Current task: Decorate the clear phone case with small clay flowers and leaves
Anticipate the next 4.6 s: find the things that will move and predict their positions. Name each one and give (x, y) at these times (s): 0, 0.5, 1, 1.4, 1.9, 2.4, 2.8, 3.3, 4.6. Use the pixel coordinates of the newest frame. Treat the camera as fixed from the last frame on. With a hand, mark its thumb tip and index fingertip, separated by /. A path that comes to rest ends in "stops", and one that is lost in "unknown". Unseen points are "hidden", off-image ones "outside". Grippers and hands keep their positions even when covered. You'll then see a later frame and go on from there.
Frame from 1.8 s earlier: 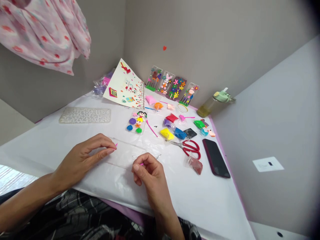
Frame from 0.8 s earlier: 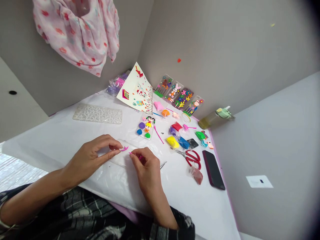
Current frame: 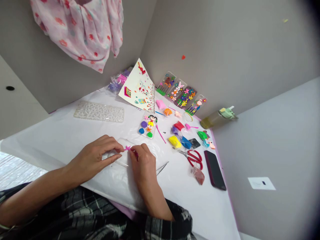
small lump of pink clay: (134, 153) (140, 154) (140, 162) (136, 166) (146, 167) (145, 167) (147, 165) (143, 167) (140, 179)
left hand: (120, 153)/(122, 153) (121, 153)/(122, 153) (134, 164)/(136, 162) (132, 160)/(132, 165) (129, 157)/(133, 157) (129, 151)/(114, 165) (130, 157)/(130, 158) (135, 164)/(139, 167) (131, 156)/(137, 154)
right hand: (132, 152)/(127, 153) (133, 155)/(133, 155) (135, 161)/(138, 156) (133, 166)/(137, 162) (147, 162)/(144, 165) (145, 163)/(143, 166) (142, 165)/(142, 162) (140, 169)/(142, 168) (136, 182)/(140, 179)

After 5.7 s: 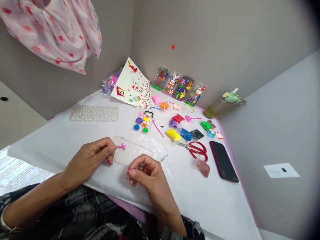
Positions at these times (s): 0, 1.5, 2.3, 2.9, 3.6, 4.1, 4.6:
left hand: (116, 145)/(111, 158) (115, 142)/(105, 156) (118, 147)/(117, 151) (116, 148)/(119, 149) (119, 147)/(120, 149) (121, 149)/(120, 150) (119, 151)/(120, 150)

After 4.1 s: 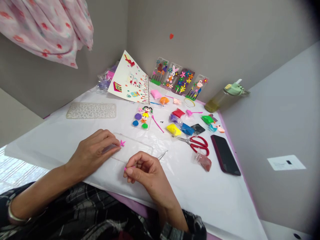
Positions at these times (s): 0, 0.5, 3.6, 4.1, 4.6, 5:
bag of magenta clay: (189, 113) (189, 113) (193, 110) (175, 134) (127, 199) (127, 204)
small lump of pink clay: (126, 169) (127, 166) hidden hidden (125, 193) (130, 197)
right hand: (119, 172)/(128, 169) (123, 167)/(130, 164) (192, 109)/(196, 104) unknown

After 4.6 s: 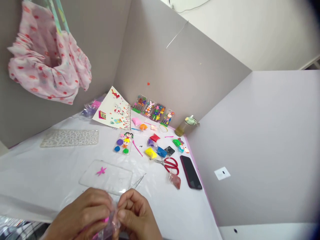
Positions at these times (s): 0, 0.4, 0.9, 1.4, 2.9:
bag of magenta clay: (107, 225) (107, 231) (110, 230) (111, 232) outside
small lump of pink clay: (106, 219) (111, 222) (110, 224) (113, 225) hidden
left hand: (98, 218)/(110, 218) (102, 221)/(117, 218) (100, 222)/(115, 224) (103, 221)/(116, 232) (104, 233)/outside
right hand: (119, 214)/(120, 208) (119, 214)/(121, 206) (121, 211)/(122, 201) (120, 211)/(121, 200) (121, 228)/(120, 211)

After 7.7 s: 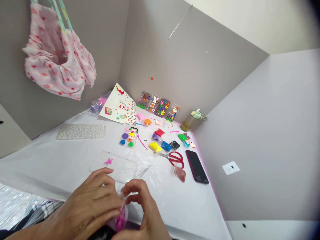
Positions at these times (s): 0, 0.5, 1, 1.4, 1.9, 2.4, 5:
bag of magenta clay: (121, 219) (121, 210) (125, 209) (120, 213) (112, 214) (112, 213) (169, 127)
bag of green clay: (182, 137) (182, 137) (182, 137) (182, 137) (182, 137) (182, 137) (151, 140)
left hand: (117, 201)/(121, 213) (113, 190)/(108, 201) (111, 189)/(111, 190) (109, 193)/(108, 202) (111, 189)/(110, 198) (118, 198)/(113, 203) (115, 159)/(116, 158)
right hand: outside/(122, 195) (121, 201)/(124, 185) (126, 192)/(125, 194) (122, 201)/(117, 194) (115, 209)/(108, 200) (126, 200)/(125, 202) (152, 147)/(153, 138)

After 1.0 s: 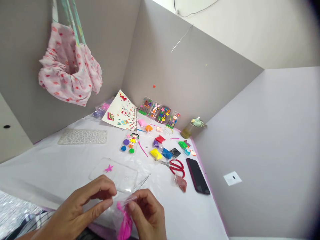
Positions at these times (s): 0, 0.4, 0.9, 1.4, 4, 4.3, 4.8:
bag of magenta clay: (125, 221) (120, 226) (112, 227) (111, 226) (171, 135) stops
bag of green clay: (182, 145) (182, 145) (182, 145) (182, 145) (153, 149) (135, 164) (134, 163)
left hand: (112, 199)/(112, 201) (109, 203)/(108, 213) (112, 200)/(110, 209) (119, 209)/(113, 215) (117, 167)/(117, 165) (120, 165)/(123, 165) (129, 172)/(121, 179)
right hand: (127, 202)/(125, 204) (122, 213)/(117, 205) (115, 222)/(109, 212) (126, 212)/(125, 213) (154, 155)/(154, 146) (136, 173)/(133, 164) (134, 178)/(140, 172)

